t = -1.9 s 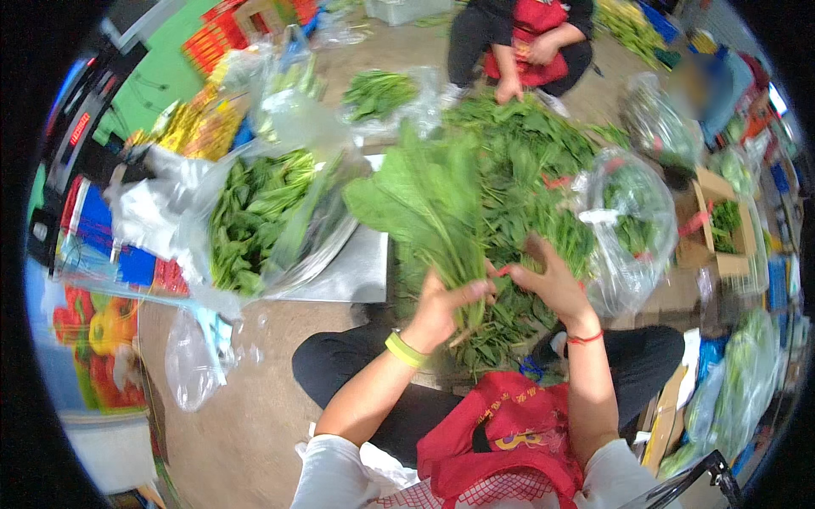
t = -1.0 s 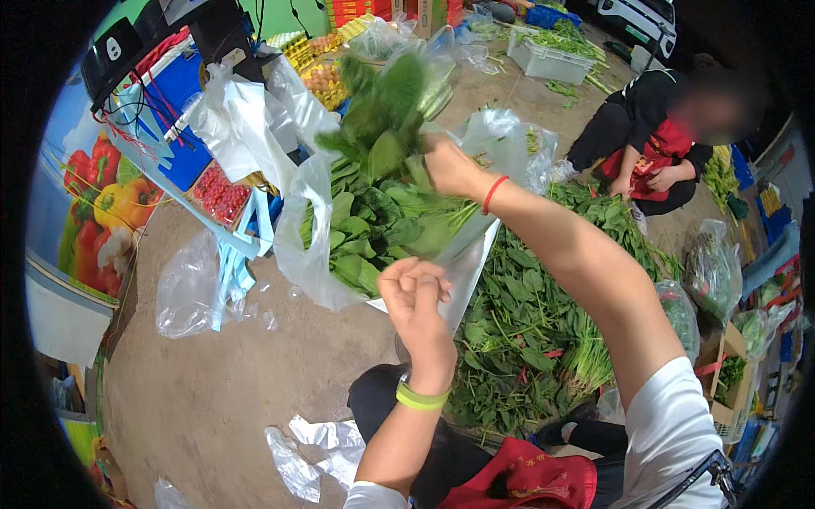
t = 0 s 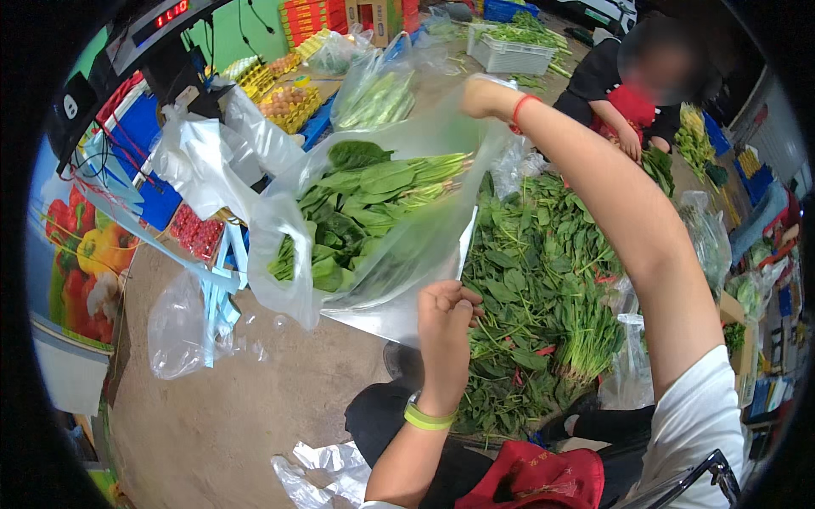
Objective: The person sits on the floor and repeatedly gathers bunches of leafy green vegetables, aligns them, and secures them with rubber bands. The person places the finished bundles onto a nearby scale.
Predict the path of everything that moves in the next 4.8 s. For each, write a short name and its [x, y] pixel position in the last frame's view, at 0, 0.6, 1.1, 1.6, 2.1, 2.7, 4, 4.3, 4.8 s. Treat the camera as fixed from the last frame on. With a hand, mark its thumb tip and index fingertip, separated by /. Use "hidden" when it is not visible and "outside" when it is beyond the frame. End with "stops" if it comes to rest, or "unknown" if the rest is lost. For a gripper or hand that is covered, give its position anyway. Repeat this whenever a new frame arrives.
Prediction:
bunch of spinach: hidden hidden [575, 330] [586, 326] [643, 304] [595, 317] [544, 305] [549, 311] [552, 303]
left hand: [467, 303]/[460, 287] [522, 306]/[515, 288] [561, 322]/[562, 310] [564, 322]/[568, 313] [577, 325]/[578, 316] [600, 337]/[610, 342] [554, 303]/[564, 302] [557, 310]/[569, 306] [564, 319]/[571, 305]
right hand: [464, 109]/[469, 112] [646, 235]/[648, 256] [555, 361]/[577, 358] [573, 349]/[583, 354] [637, 340]/[637, 339] [613, 379]/[589, 387] [576, 429]/[583, 421] [586, 412]/[600, 396] [560, 440]/[566, 437]

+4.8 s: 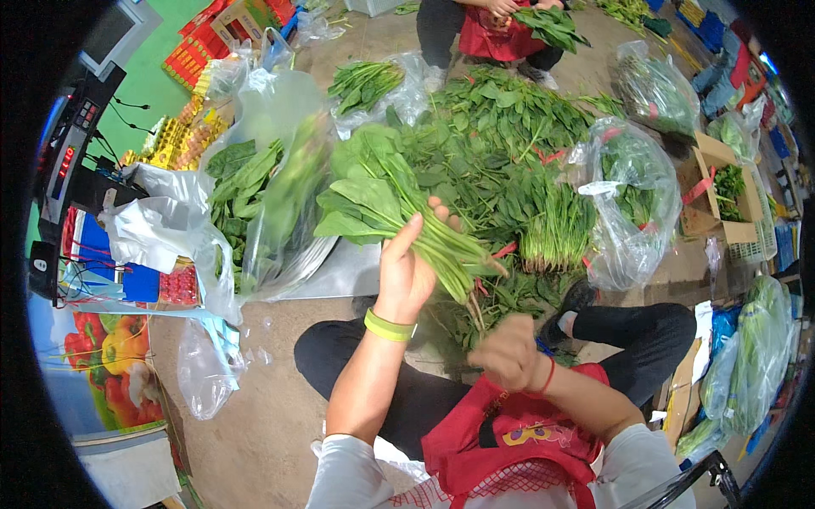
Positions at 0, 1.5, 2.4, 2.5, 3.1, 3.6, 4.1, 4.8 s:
bunch of spinach: [397, 206] [406, 202] [408, 201] [409, 194] [394, 174] [414, 198] [476, 194] [431, 223]
left hand: [417, 217]/[429, 200] [448, 255]/[445, 196] [373, 220]/[437, 192] [385, 224]/[439, 195] [418, 235]/[429, 211] [484, 236]/[470, 229] [463, 253]/[430, 222] [443, 232]/[444, 184]
right hand: [479, 354]/[471, 349] [510, 267]/[515, 255] [497, 269]/[501, 267] [493, 269]/[498, 266] [514, 249]/[524, 235] [465, 292]/[479, 253] [479, 287]/[468, 280] [503, 266]/[489, 267]

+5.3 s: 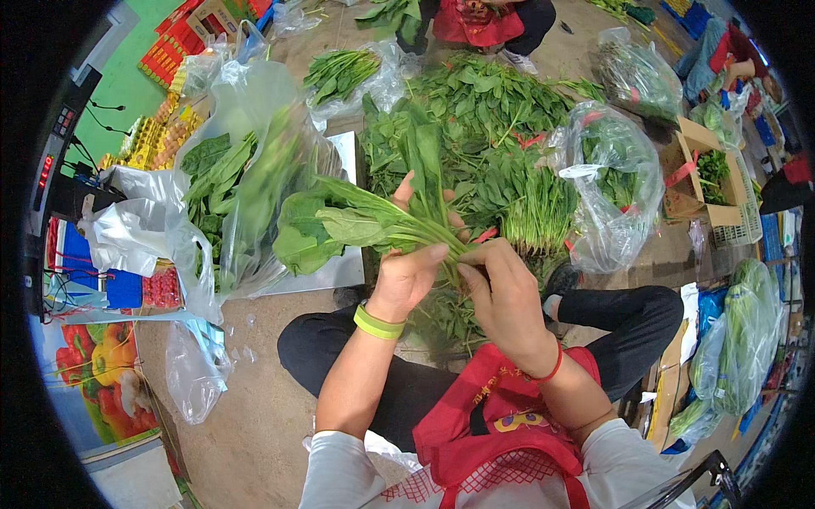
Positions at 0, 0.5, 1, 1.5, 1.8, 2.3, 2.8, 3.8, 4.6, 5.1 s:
bunch of spinach: [388, 216] [385, 210] [378, 210] [369, 218] [385, 202] [382, 223] [382, 191] [382, 191] [450, 157] [464, 151]
left hand: [447, 253]/[417, 172] [435, 225]/[408, 184] [453, 239]/[416, 174] [445, 230]/[398, 171] [453, 235]/[403, 170] [435, 227]/[391, 191] [428, 259]/[428, 203] [447, 249]/[448, 220] [442, 243]/[409, 191] [429, 228]/[434, 198]
right hand: [470, 272]/[474, 259] [508, 251]/[500, 240] [472, 266]/[473, 255] [501, 255]/[496, 252] [478, 260]/[474, 253] [540, 257]/[533, 257] [511, 232]/[524, 208] [528, 162]/[551, 127] [461, 184]/[465, 164] [497, 165]/[484, 146]

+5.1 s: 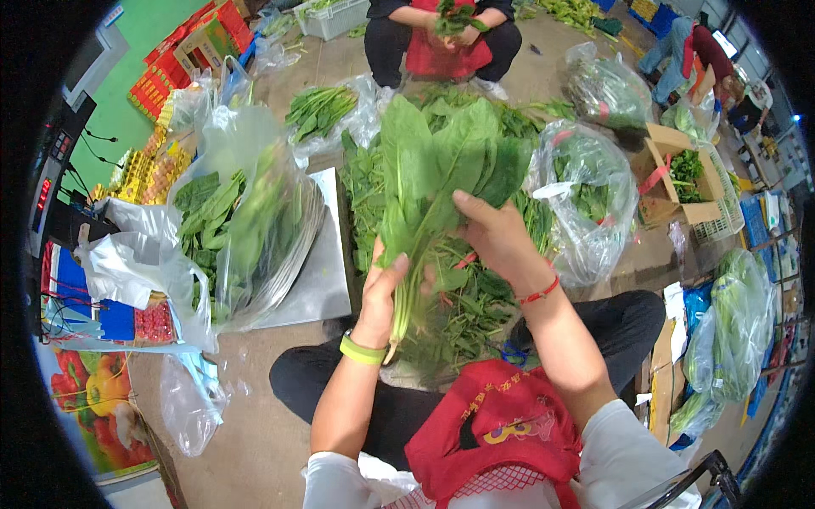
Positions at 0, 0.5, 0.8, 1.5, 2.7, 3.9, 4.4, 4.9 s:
bunch of spinach: [433, 185] [421, 198] [437, 210] [509, 147] [644, 179] [338, 203] [184, 130] [213, 233]
large clear plastic bag of spinach: [242, 229] [242, 229] [242, 229] [242, 229] [242, 229] [242, 229] [243, 245] [231, 243]
left hand: [405, 256]/[409, 229] [435, 280]/[402, 215] [433, 297]/[412, 225] [465, 314]/[431, 243] [466, 286]/[479, 280] [247, 325]/[272, 312] [192, 312]/[182, 310] [144, 335]/[141, 333]
right hand: [462, 195]/[451, 178] [463, 209]/[451, 193] [423, 281]/[422, 237] [487, 245]/[457, 170] [629, 174]/[619, 163] [329, 189]/[317, 189] [197, 185]/[189, 170] [292, 217]/[274, 200]

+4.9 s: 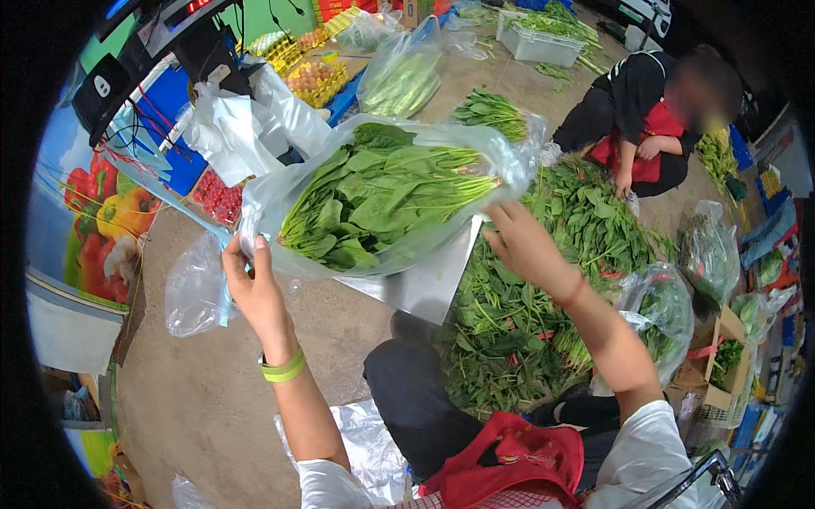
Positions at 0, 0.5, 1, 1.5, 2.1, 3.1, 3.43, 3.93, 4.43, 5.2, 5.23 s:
bunch of spinach: hidden hidden hidden [569, 318] [572, 321] [597, 286] [581, 273] [565, 257] [551, 255] [561, 263] [560, 263]
left hand: [260, 239]/[253, 233] [530, 396]/[547, 370] [530, 399]/[540, 394] [541, 388]/[552, 380] [542, 385]/[552, 376] [535, 366]/[548, 356] [552, 370]/[552, 354] [588, 290]/[590, 265] [585, 305]/[587, 270] [578, 307]/[590, 275] [577, 308]/[590, 275]
right hand: [492, 237]/[487, 212] [544, 412]/[548, 406] [551, 375]/[559, 375] [546, 346]/[562, 347] [565, 348]/[575, 352] [607, 317]/[611, 318] [591, 306]/[587, 308] [597, 312]/[594, 308] [589, 315]/[597, 309] [608, 305]/[611, 298] [604, 307]/[606, 299]

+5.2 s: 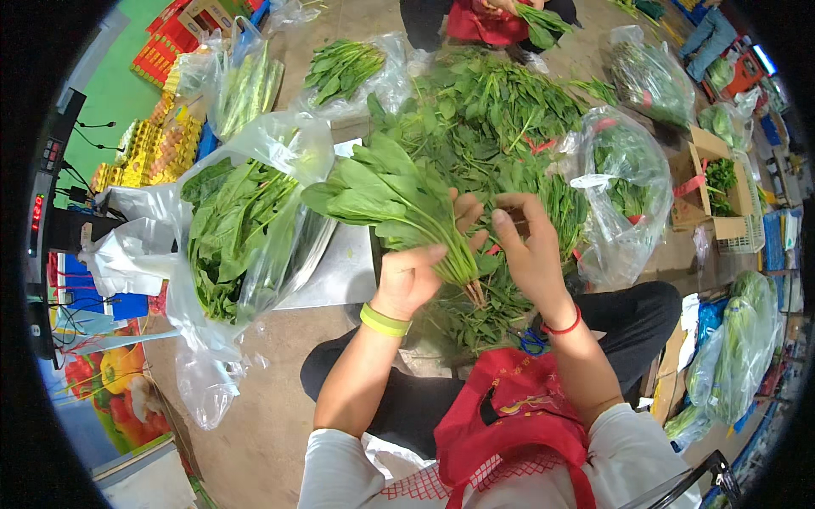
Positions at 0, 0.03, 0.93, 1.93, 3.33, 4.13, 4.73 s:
bunch of spinach: [395, 206] [394, 207] [417, 180] [437, 191] [420, 215] [421, 203] [410, 195]
left hand: [442, 248]/[453, 192] [441, 250]/[454, 192] [456, 254]/[466, 208] [461, 239]/[467, 200] [450, 226]/[442, 206] [446, 233]/[427, 190] [429, 227]/[406, 191]
right hand: [500, 214]/[502, 202] [494, 221]/[495, 207] [472, 256]/[454, 251] [502, 234]/[482, 246] [546, 241]/[544, 234] [503, 235]/[491, 236] [513, 246]/[512, 235]

